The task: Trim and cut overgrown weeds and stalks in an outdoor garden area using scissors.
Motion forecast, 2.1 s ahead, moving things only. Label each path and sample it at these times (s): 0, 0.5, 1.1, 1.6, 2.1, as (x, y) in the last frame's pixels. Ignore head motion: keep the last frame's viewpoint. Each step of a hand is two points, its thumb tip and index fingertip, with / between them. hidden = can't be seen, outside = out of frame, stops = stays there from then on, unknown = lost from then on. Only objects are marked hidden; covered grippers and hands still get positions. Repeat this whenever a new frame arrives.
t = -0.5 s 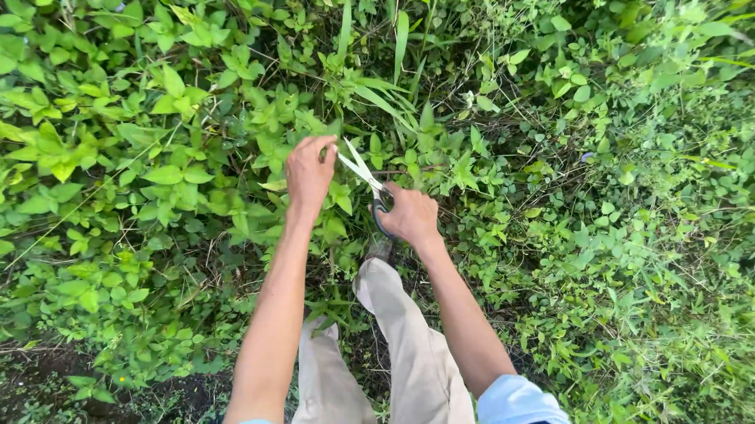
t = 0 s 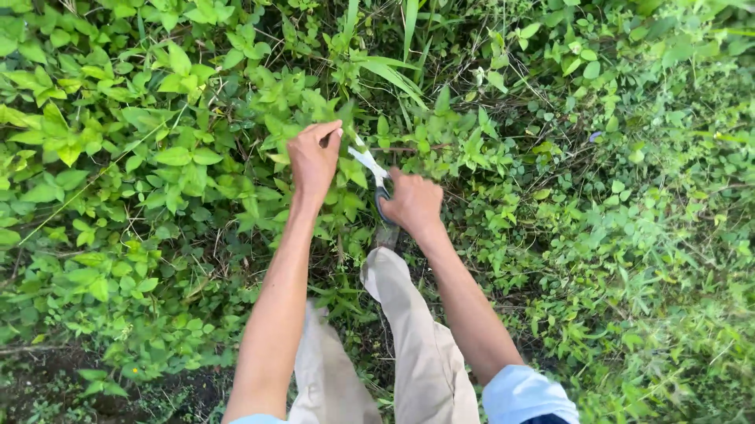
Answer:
black-handled metal scissors: (379, 175) (372, 226) (508, 411) outside outside
left hand: (338, 132)/(340, 122) (268, 213)/(269, 192) outside/(225, 412) outside outside
right hand: (381, 199)/(393, 178) (362, 245)/(367, 237) outside/(479, 397) outside outside

